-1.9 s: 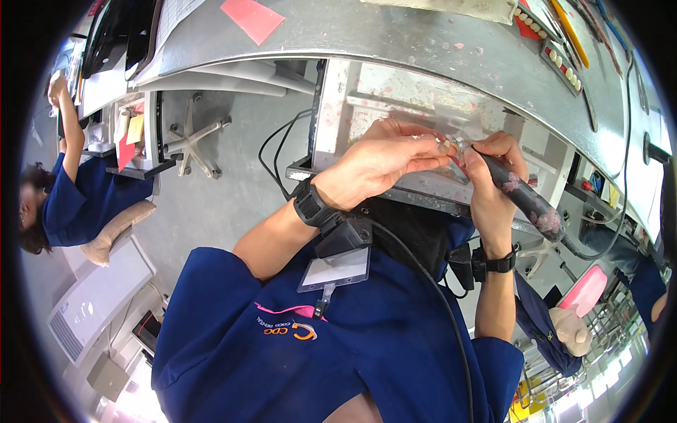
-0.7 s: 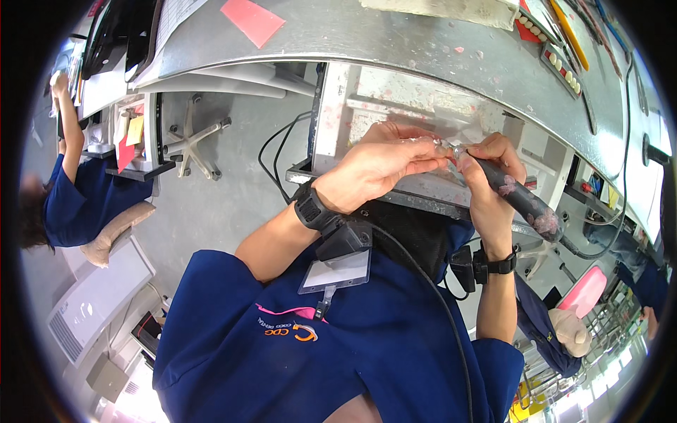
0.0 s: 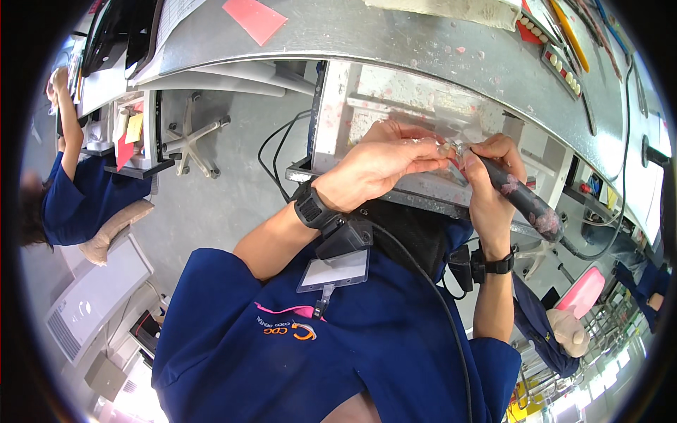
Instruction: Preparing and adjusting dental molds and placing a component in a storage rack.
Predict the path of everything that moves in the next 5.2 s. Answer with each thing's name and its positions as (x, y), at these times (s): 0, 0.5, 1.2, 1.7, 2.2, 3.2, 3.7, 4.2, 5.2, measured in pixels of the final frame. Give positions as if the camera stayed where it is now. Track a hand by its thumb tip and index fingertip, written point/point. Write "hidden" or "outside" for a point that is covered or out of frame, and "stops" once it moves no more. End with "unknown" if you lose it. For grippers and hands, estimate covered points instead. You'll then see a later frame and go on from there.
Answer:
black rotary handpiece: (516, 192) (516, 193) (517, 193) (515, 194) (516, 193) (515, 193) (517, 194) (554, 208) (636, 115)
small artificial tooth: (447, 151) (444, 150) (448, 151) (445, 151) (447, 151) (446, 152) (450, 152) (450, 149) (533, 75)
left hand: (438, 147)/(440, 143) (433, 146)/(435, 140) (435, 145)/(440, 141) (431, 143)/(435, 139) (436, 145)/(441, 143) (436, 143)/(440, 139) (438, 148)/(442, 140) (451, 148)/(451, 131) (238, 196)/(231, 183)
right hand: (467, 157)/(475, 157) (462, 157)/(472, 158) (467, 156)/(474, 155) (462, 158)/(471, 159) (466, 156)/(474, 157) (464, 158)/(470, 157) (469, 158)/(477, 158) (523, 167)/(526, 166) (583, 91)/(587, 96)

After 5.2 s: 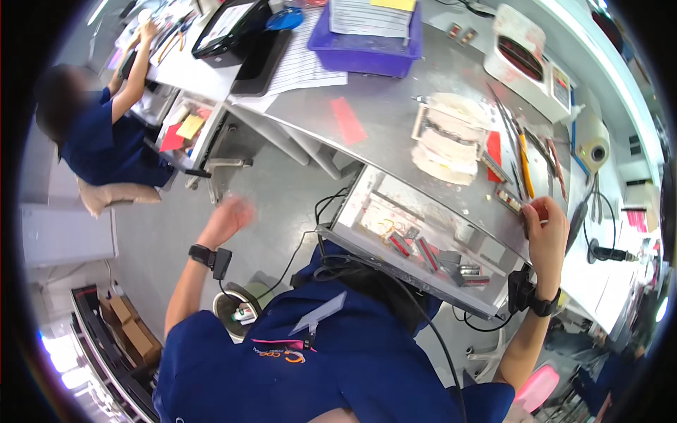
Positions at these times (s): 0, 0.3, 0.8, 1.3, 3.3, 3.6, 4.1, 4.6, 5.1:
thin metal wax knife: (517, 182) (517, 182) (523, 199) (273, 118) (384, 120) stops
pink wax sheet: (348, 121) (348, 121) (348, 121) (344, 125) (335, 110) stops
narrow pink wax strip: hidden hidden hidden hidden (576, 113) (526, 72) (526, 71) (569, 61) (538, 101)
left hand: (252, 231)/(248, 219) (249, 189)/(249, 179) (287, 150)/(293, 158) (337, 124)/(336, 103) (273, 229)/(271, 217) (297, 260)/(300, 252) (281, 262)/(293, 257) (365, 121)/(389, 99) (457, 69)/(474, 75)
right hand: (529, 207)/(532, 210) (532, 207)/(534, 207) (548, 230)/(549, 234) (417, 168)/(419, 151) (595, 125)/(593, 124) (541, 75)/(541, 79) (530, 69)/(535, 72) (577, 72)/(578, 72) (559, 121)/(552, 116)

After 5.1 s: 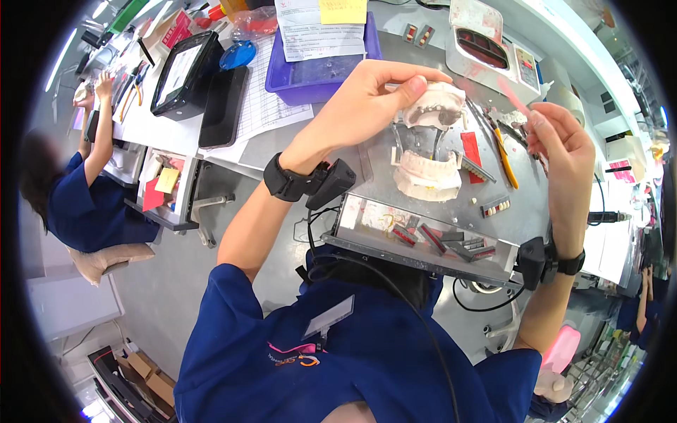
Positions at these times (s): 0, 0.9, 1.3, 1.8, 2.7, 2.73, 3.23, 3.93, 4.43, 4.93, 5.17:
dental molds on articulator: (429, 143) (431, 143) (432, 142) (432, 143) (435, 158) (435, 158) (431, 152) (431, 153) (431, 152) (434, 148) (428, 141)
narrow pink wax strip: (514, 98) (455, 106) (451, 103) (452, 99) hidden hidden hidden hidden (450, 108) (443, 110) (429, 96)
left hand: (431, 87)/(448, 86) (438, 116)/(443, 97) (433, 111)/(437, 92) (438, 111)/(452, 91) (440, 109)/(460, 95) (440, 110)/(460, 95) (429, 115)/(450, 99) (435, 113)/(447, 95) (429, 116)/(433, 95) (427, 117)/(427, 89) (428, 200)/(413, 69)
right hand: (538, 116)/(530, 110) (477, 107)/(471, 101) (466, 105)/(462, 102) (518, 47)/(518, 48) (466, 112)/(465, 101) (465, 112)/(464, 102) (462, 113)/(461, 99) (458, 116)/(459, 102) (457, 116)/(459, 102) (491, 122)/(497, 104) (626, 200)/(640, 204)

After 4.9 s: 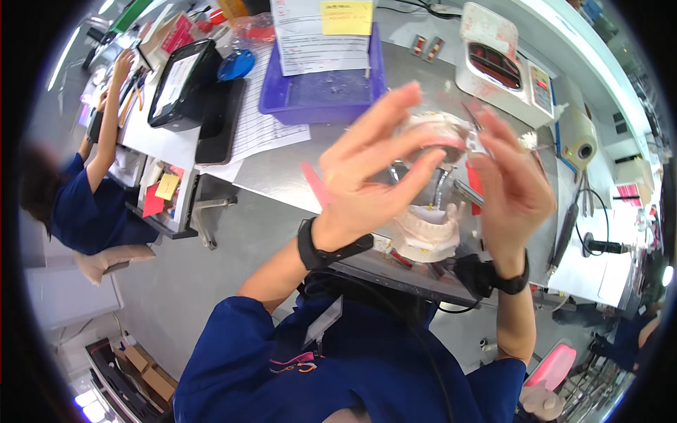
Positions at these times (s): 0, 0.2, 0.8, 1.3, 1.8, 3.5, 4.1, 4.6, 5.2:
small artificial tooth: (473, 232) (473, 232) (473, 232) (473, 232) (473, 232) (453, 218) (452, 216) (441, 216) hidden
dental molds on articulator: (432, 185) (426, 177) (431, 203) (436, 194) (436, 195) (431, 209) (432, 212) (429, 212) (433, 204)
narrow pink wax strip: (444, 143) (430, 127) (430, 198) (434, 191) (439, 192) (440, 205) (442, 208) (433, 208) (455, 205)
black gas torch: (604, 246) (604, 246) (612, 231) (615, 303) (496, 307) (582, 259) stops
left hand: (426, 151)/(428, 123) (421, 240)/(413, 96) (401, 244)/(426, 168) (414, 239)/(433, 161) (326, 196)/(320, 169) (426, 240)/(454, 167) (421, 227)/(453, 180) (416, 233)/(451, 191) (410, 205)/(431, 204)
right hand: (495, 156)/(504, 138) (629, 232)/(643, 236) (627, 238)/(619, 232) (642, 296)/(620, 272) (519, 305)/(493, 279) (462, 217)/(466, 212) (453, 226)/(458, 216) (488, 229)/(498, 208) (415, 267)/(458, 210)

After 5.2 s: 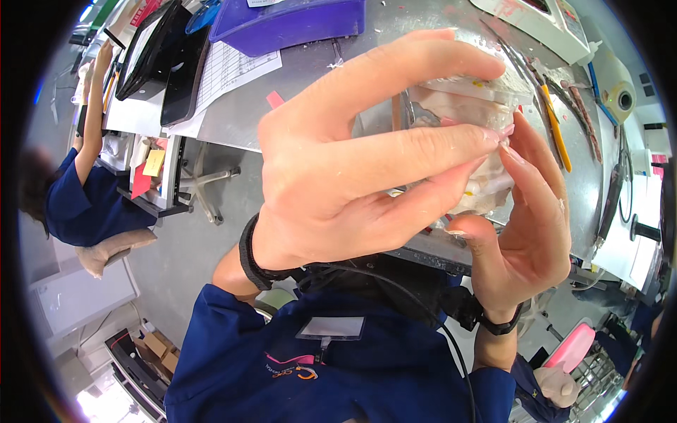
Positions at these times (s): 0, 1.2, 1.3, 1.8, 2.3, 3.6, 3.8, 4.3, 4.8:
small artificial tooth: hidden (483, 138) (484, 139) (484, 136) (484, 136) (484, 136) (482, 124) hidden hidden
dental molds on articulator: (465, 132) (463, 132) (462, 132) (460, 127) (460, 127) (460, 127) (458, 123) (458, 102) (459, 113)
narrow pink wax strip: (501, 134) (469, 128) (469, 129) (469, 125) (469, 125) (469, 125) (479, 93) (493, 26) (500, 32)
left hand: (429, 135)/(465, 124) (440, 157)/(482, 76) (428, 152)/(437, 54) (353, 65)/(358, 16) (278, 68)/(314, 58) (423, 61)/(430, 28) (468, 89)/(484, 47) (465, 32)/outside (462, 20)/outside
right hand: (441, 236)/(507, 142) (449, 218)/(519, 136) (452, 218)/(524, 135) (540, 195)/(563, 166) (557, 185)/(567, 167) (539, 224)/(559, 152) (575, 140)/(568, 54) (484, 43)/outside (480, 48)/outside

